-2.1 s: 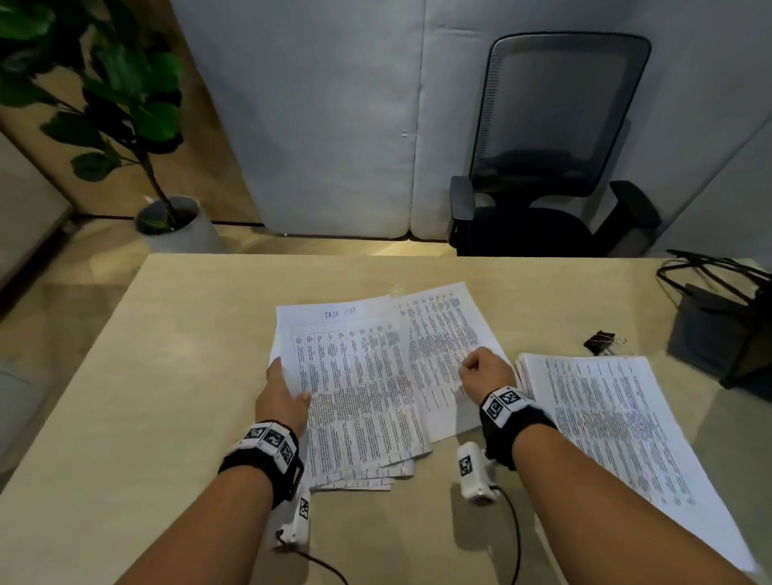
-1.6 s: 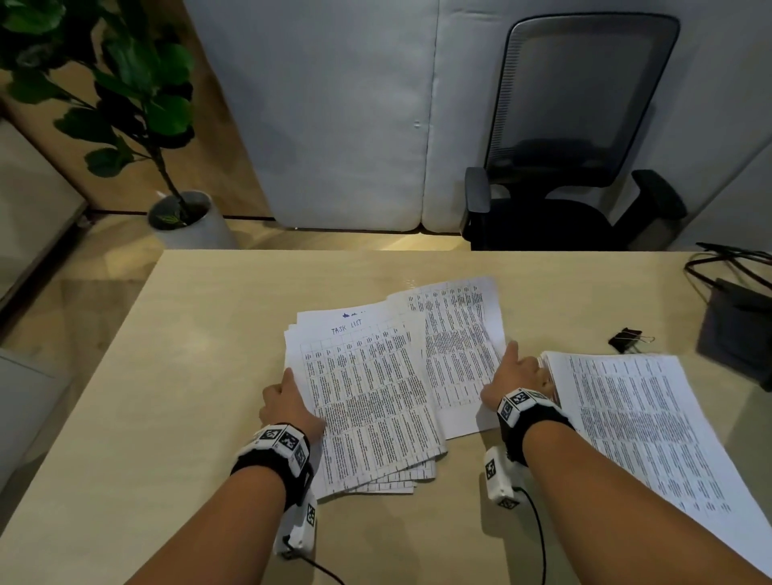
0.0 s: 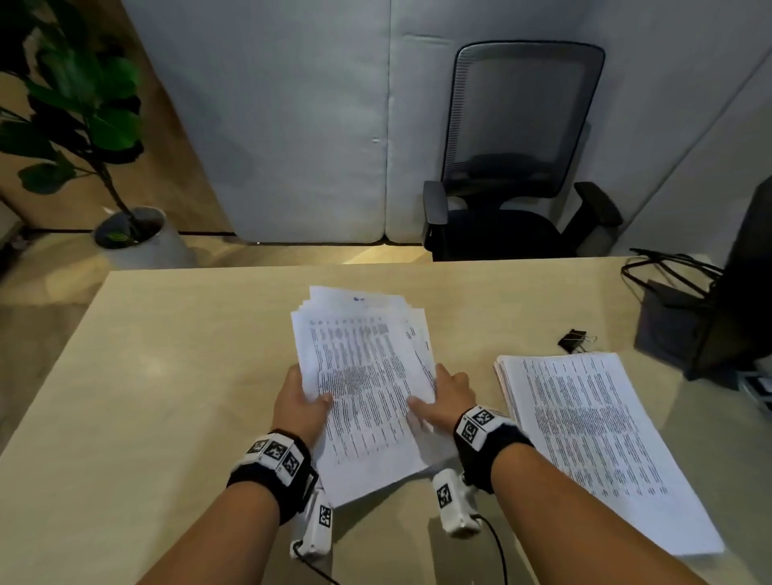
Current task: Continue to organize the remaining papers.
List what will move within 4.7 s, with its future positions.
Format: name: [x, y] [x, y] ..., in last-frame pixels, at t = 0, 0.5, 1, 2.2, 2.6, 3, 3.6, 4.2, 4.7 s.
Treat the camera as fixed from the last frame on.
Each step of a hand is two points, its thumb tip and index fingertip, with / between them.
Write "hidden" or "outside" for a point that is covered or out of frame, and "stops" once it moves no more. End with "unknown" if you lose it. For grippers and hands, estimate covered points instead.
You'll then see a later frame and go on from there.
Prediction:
stack of printed papers: [368, 392] [391, 318] [393, 332] [554, 438] [489, 438] [437, 320] [421, 332] [413, 339] [417, 345]
left hand: [329, 392]/[318, 363] [349, 335]/[316, 298] [346, 359]/[341, 323] [519, 423]/[493, 399] [439, 419]/[427, 411] [388, 319]/[373, 293] [380, 345]/[358, 313] [389, 329]/[371, 304] [389, 331]/[371, 306]
right hand: [408, 397]/[441, 361] [442, 332]/[463, 285] [449, 350]/[447, 329] [609, 421]/[618, 420] [545, 418]/[542, 399] [504, 319]/[508, 293] [476, 347]/[488, 304] [473, 290]/[457, 205] [438, 300]/[421, 281]

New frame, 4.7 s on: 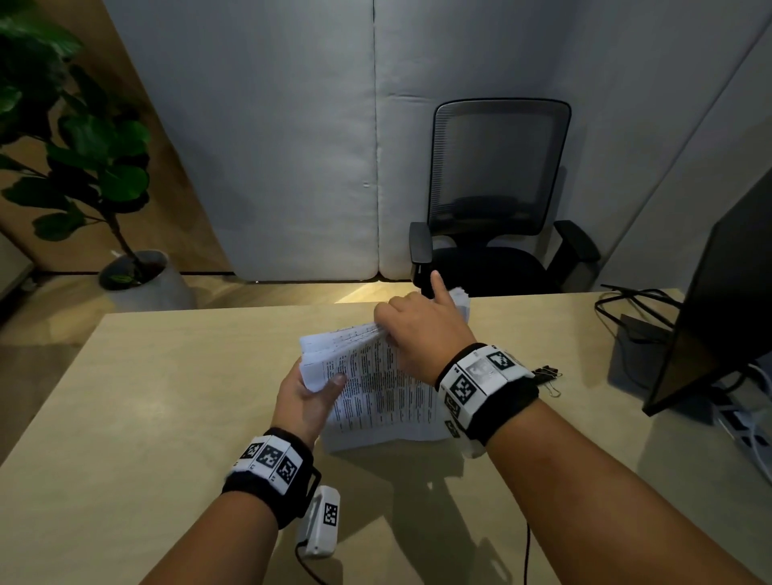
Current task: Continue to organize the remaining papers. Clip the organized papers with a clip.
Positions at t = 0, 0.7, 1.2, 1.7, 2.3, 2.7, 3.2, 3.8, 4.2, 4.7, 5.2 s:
stack of printed papers: [376, 384] [372, 335] [376, 364] [377, 381] [376, 377] [406, 453] [414, 484] [414, 490] [417, 491] [414, 494] [411, 498]
black binder clip: [545, 375] [545, 375] [545, 375] [545, 375] [545, 375] [545, 375] [545, 375] [545, 375] [540, 373] [447, 344] [406, 389]
left hand: [349, 371]/[336, 346] [304, 357]/[283, 325] [304, 372]/[294, 347] [309, 372]/[271, 324] [328, 335]/[328, 326] [358, 413]/[350, 398] [368, 412]/[378, 365] [372, 399]/[387, 395] [373, 399]/[387, 393] [375, 401]/[387, 392] [378, 398]/[386, 386]
right hand: [395, 341]/[379, 323] [448, 344]/[452, 334] [446, 356]/[452, 336] [445, 359]/[443, 349] [456, 330]/[455, 328] [453, 377]/[451, 368] [459, 407]/[455, 400] [499, 390]/[495, 392] [551, 368]/[550, 377] [463, 338]/[459, 347] [404, 369]/[400, 370]

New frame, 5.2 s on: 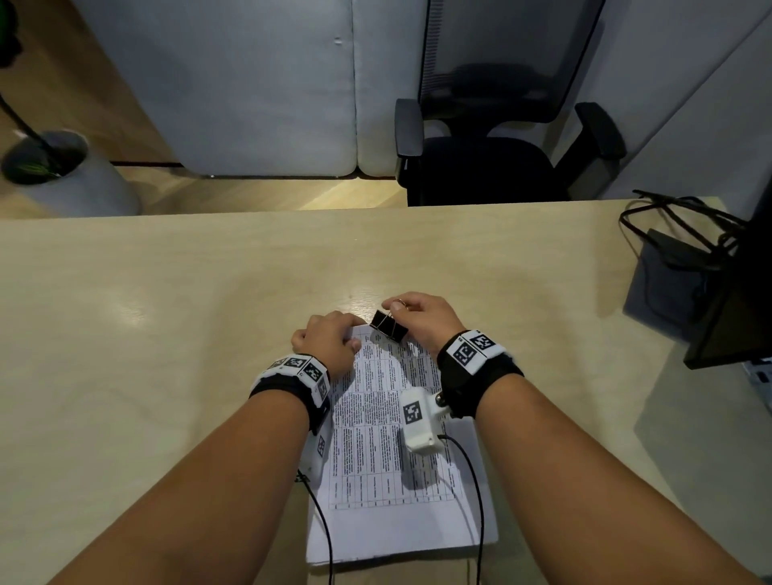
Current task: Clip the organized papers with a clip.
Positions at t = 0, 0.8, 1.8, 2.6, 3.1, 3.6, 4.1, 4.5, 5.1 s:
stack of printed papers: [392, 444] [394, 446] [393, 446] [393, 446] [394, 443] [396, 442] [386, 398] [380, 372] [381, 370]
black binder clip: [388, 326] [371, 305] [380, 302] [379, 333] [383, 330] [374, 331] [388, 296] [376, 286] [372, 289]
left hand: [354, 333]/[364, 318] [355, 335]/[363, 323] [355, 336]/[364, 324] [354, 338]/[362, 327] [352, 337]/[362, 329] [354, 335]/[364, 324] [342, 353]/[323, 331] [330, 371]/[297, 327] [335, 404]/[323, 370]
right hand: [386, 303]/[381, 304] [365, 311]/[380, 325] [383, 298]/[379, 267] [384, 308]/[372, 305] [379, 359]/[386, 368] [385, 347]/[376, 326] [389, 304]/[382, 296] [435, 343]/[447, 311] [445, 386]/[467, 347]

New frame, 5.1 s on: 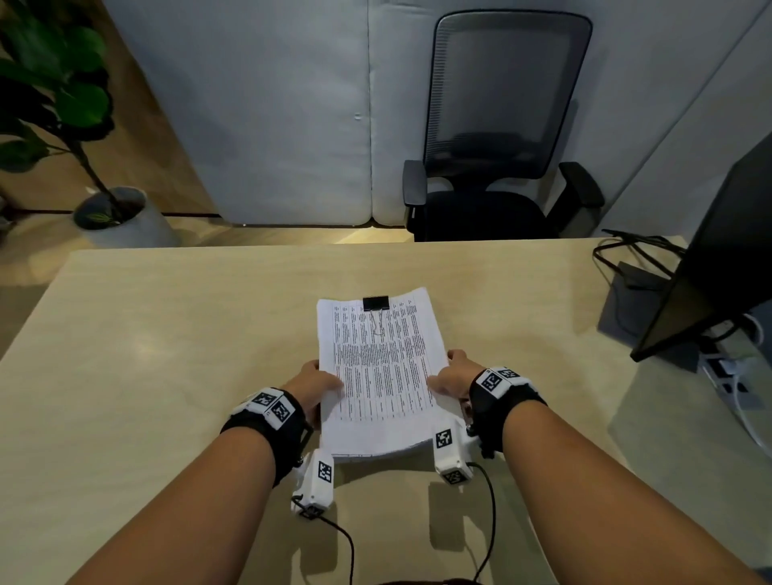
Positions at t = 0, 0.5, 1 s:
stack of printed papers: [382, 372] [386, 396] [386, 395]
black binder clip: [376, 303] [382, 321] [381, 322]
left hand: [343, 396]/[334, 372] [334, 444]/[312, 373] [354, 485]/[354, 394]
right hand: [436, 382]/[456, 353] [445, 433]/[460, 381] [427, 458]/[424, 388]

